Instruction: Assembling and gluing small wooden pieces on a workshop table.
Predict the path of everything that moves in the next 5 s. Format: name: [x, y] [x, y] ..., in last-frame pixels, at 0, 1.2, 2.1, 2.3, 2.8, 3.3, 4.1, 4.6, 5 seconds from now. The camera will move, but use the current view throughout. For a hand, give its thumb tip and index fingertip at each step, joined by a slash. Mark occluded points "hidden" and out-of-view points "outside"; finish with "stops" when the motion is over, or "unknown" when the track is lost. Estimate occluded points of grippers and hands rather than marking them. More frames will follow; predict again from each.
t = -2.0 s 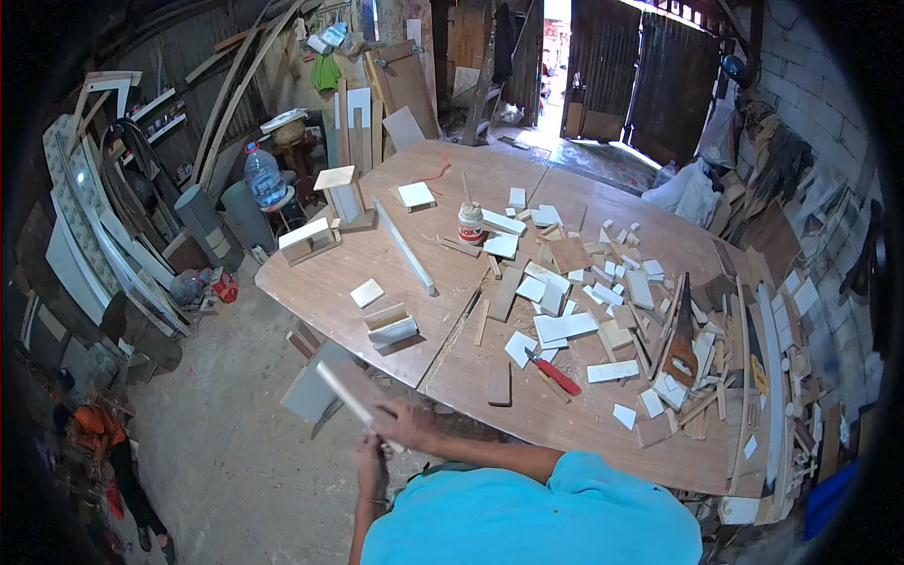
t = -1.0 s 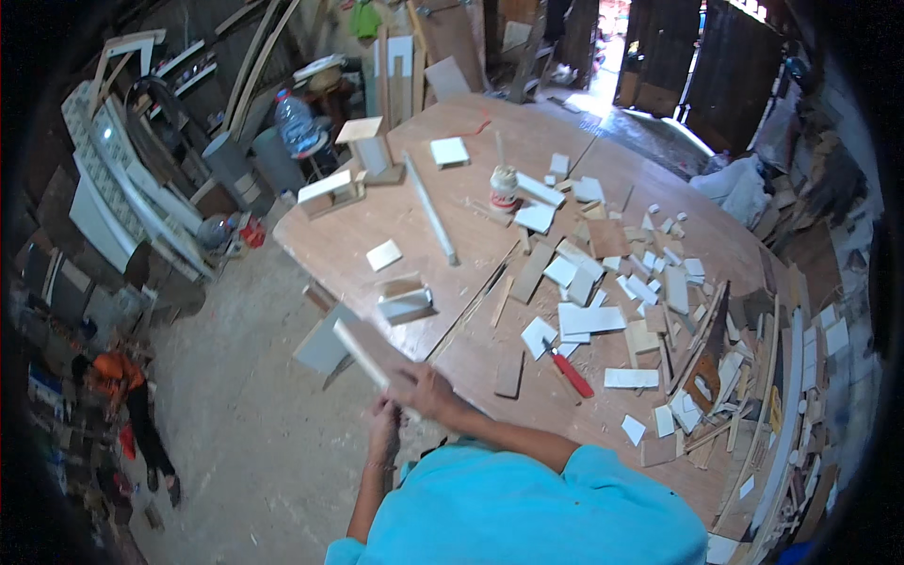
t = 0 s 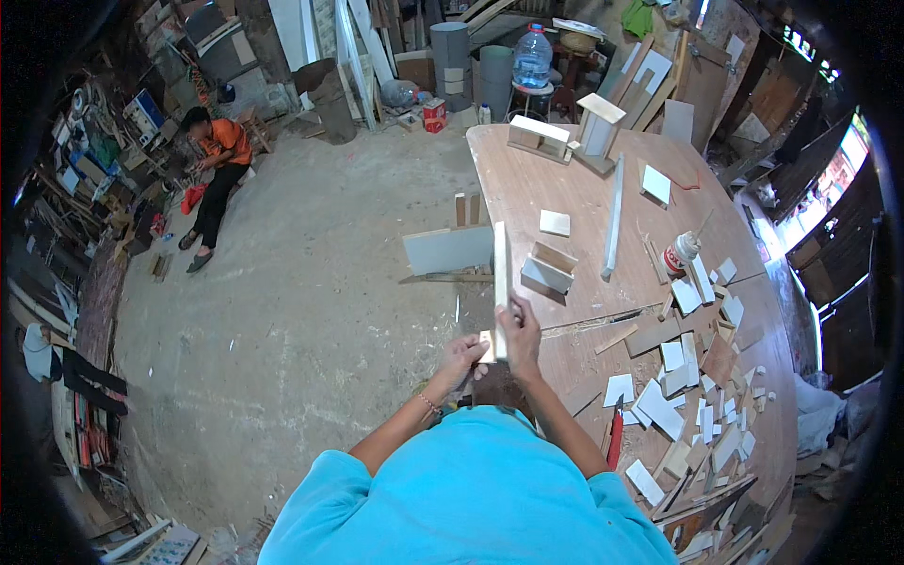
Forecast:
long wooden sanding block: [503, 290] [496, 294] [503, 285] [478, 310] [473, 316] [479, 309] [477, 308] [471, 312] [473, 305]
left hand: [487, 342]/[490, 347] [487, 344]/[487, 352] [494, 340]/[495, 349] [470, 334]/[473, 340] [471, 341]/[472, 352] [473, 343]/[476, 348] [473, 337]/[474, 345] stops
right hand: [499, 310]/[510, 299] [492, 318]/[506, 304] [503, 307]/[516, 297] [478, 337]/[494, 316] [477, 336]/[490, 318] [481, 335]/[498, 313] [479, 330]/[494, 313] [475, 334]/[484, 317] [479, 328]/[490, 312]

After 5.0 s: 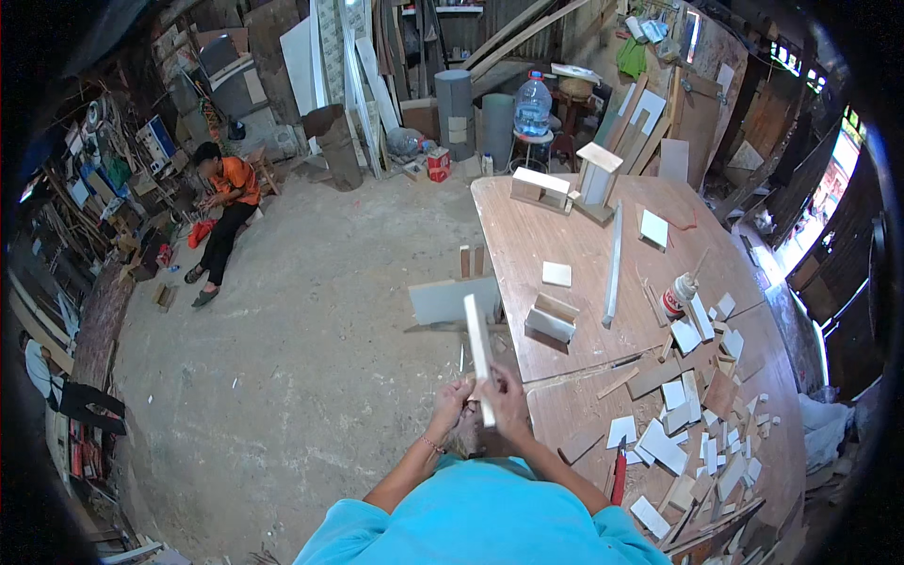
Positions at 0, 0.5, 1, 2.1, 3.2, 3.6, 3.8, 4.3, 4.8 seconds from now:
long wooden sanding block: [480, 357] [484, 361] [497, 361] [516, 328] [510, 352] [490, 364] [507, 357] [517, 339] [496, 357]
small square white-faced wood piece: hidden hidden hidden [501, 387] [488, 364] [465, 344] [469, 349] [503, 375] [482, 368]
left hand: [475, 386]/[478, 393] [479, 380]/[482, 390] [490, 385]/[489, 394] [501, 384]/[498, 394] [492, 367]/[490, 362] [471, 351]/[470, 348] [470, 349]/[467, 347] [494, 376]/[502, 369] [488, 365]/[488, 362]
right hand: [485, 380]/[496, 364] [487, 382]/[501, 364] [496, 384]/[513, 369] [510, 351]/[522, 340] [519, 371]/[517, 356] [497, 379]/[504, 365] [511, 372]/[508, 361] [530, 357]/[517, 349] [500, 382]/[515, 355]

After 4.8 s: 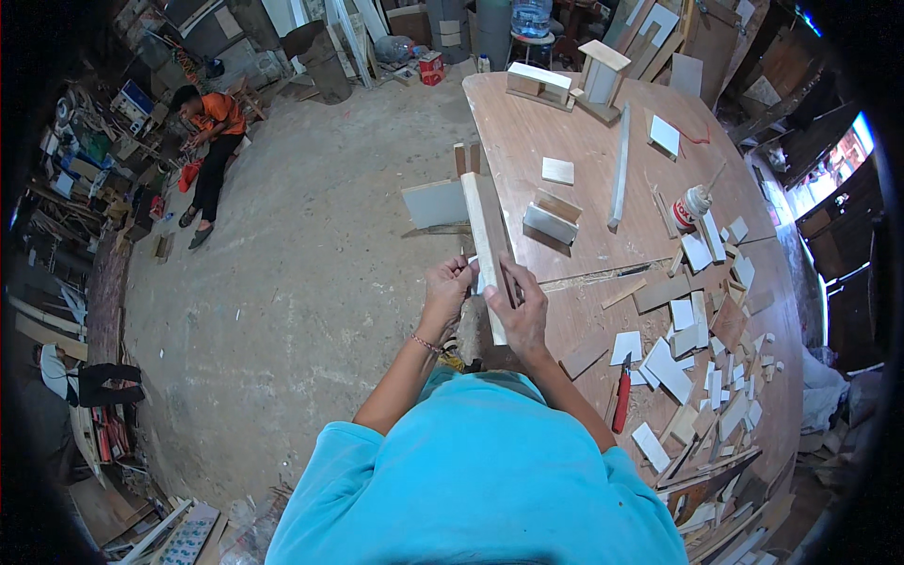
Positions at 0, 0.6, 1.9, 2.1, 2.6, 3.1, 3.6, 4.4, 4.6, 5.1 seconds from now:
long wooden sanding block: [487, 256] [506, 228] [485, 246] [499, 225] [482, 239] [475, 250] [494, 220] [509, 217] [508, 223] [483, 234]
small square white-faced wood piece: [473, 268] [477, 276] [485, 290] [486, 292] [485, 292] [483, 292] [482, 292] [481, 269] [480, 266] [471, 267]
left hand: [479, 265]/[480, 261] [473, 260]/[485, 264] [477, 261]/[488, 280] [481, 271]/[489, 288] [467, 269]/[481, 283] [465, 270]/[480, 280] [469, 271]/[483, 286] [483, 264]/[482, 265] [488, 267]/[476, 256] [476, 259]/[476, 264]
right hand: [492, 285]/[509, 253] [505, 261]/[517, 236] [493, 286]/[512, 248] [493, 270]/[515, 235] [482, 274]/[500, 238] [480, 280]/[500, 243] [485, 260]/[505, 228] [514, 240]/[517, 221] [518, 248]/[513, 232] [491, 267]/[491, 235]

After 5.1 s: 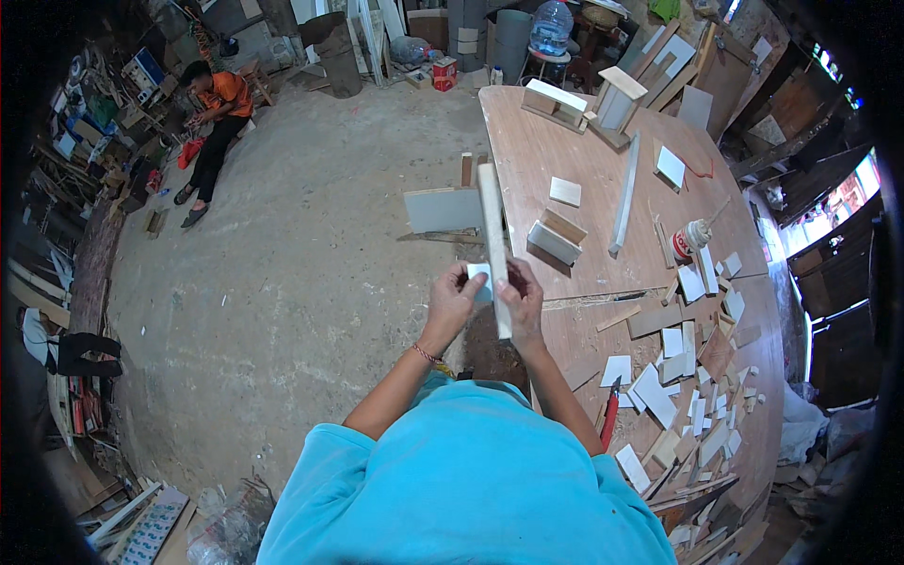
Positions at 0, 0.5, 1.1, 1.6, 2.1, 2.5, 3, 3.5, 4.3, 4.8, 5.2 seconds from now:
long wooden sanding block: [496, 250] [520, 234] [491, 270] [533, 245] [495, 254] [477, 272] [494, 255] [499, 253] [500, 253] [492, 259] [492, 255]
small square white-faced wood piece: [479, 281] [484, 268] [487, 273] [490, 277] [468, 266] [477, 279] [486, 293] [489, 297] [490, 297] [481, 291] [479, 295]
left hand: [484, 274]/[483, 278] [482, 277]/[478, 272] [470, 283]/[472, 278] [494, 277]/[491, 271] [473, 273]/[469, 265] [471, 292]/[471, 286] [482, 295]/[482, 290] [482, 299]/[483, 294] [486, 299]/[486, 293] [476, 294]/[473, 291] [479, 299]/[476, 295]
right hand: [502, 283]/[503, 252] [525, 263]/[520, 246] [492, 298]/[507, 272] [537, 266]/[533, 255] [500, 285]/[514, 255] [483, 298]/[500, 273] [493, 284]/[509, 262] [495, 278]/[511, 263] [500, 275]/[515, 263] [490, 281]/[504, 264] [491, 278]/[504, 267]

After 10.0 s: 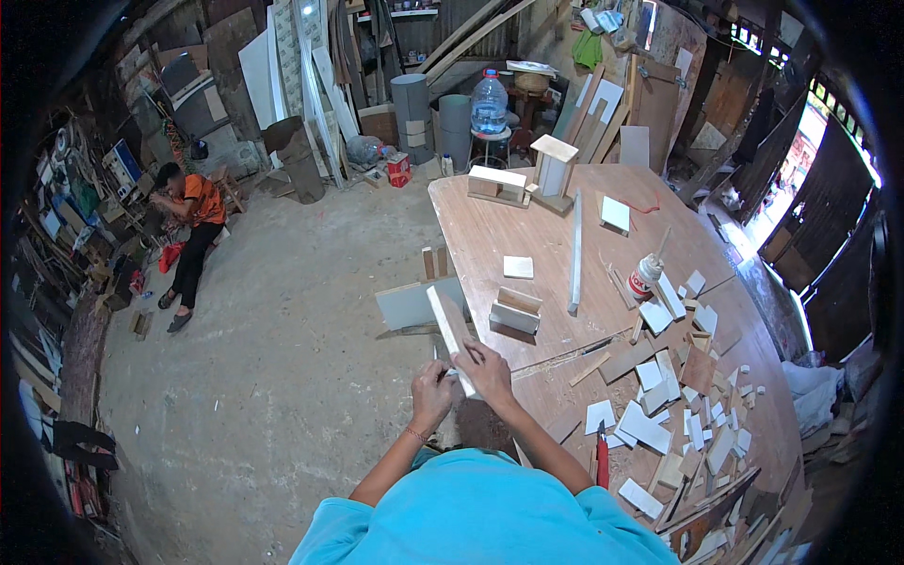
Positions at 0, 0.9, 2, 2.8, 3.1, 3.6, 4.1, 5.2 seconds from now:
long wooden sanding block: [453, 339] [471, 328] [455, 333] [445, 349] [444, 353] [438, 357] [438, 362] [449, 343]
small square white-faced wood piece: [451, 373] [443, 353] hidden hidden hidden hidden hidden [451, 377]
left hand: [450, 377]/[446, 372] [445, 351]/[446, 347] [457, 381]/[454, 380] [444, 378]/[443, 380] [445, 384]/[445, 383] [437, 381]/[437, 378] [435, 380]/[435, 380] [445, 379]/[446, 375]
right hand: [455, 357]/[467, 345] [487, 345]/[478, 336] [458, 356]/[470, 340] [450, 368]/[461, 351] [451, 371]/[462, 354] [446, 373]/[456, 356] [445, 379]/[456, 363] [451, 360]/[461, 350]

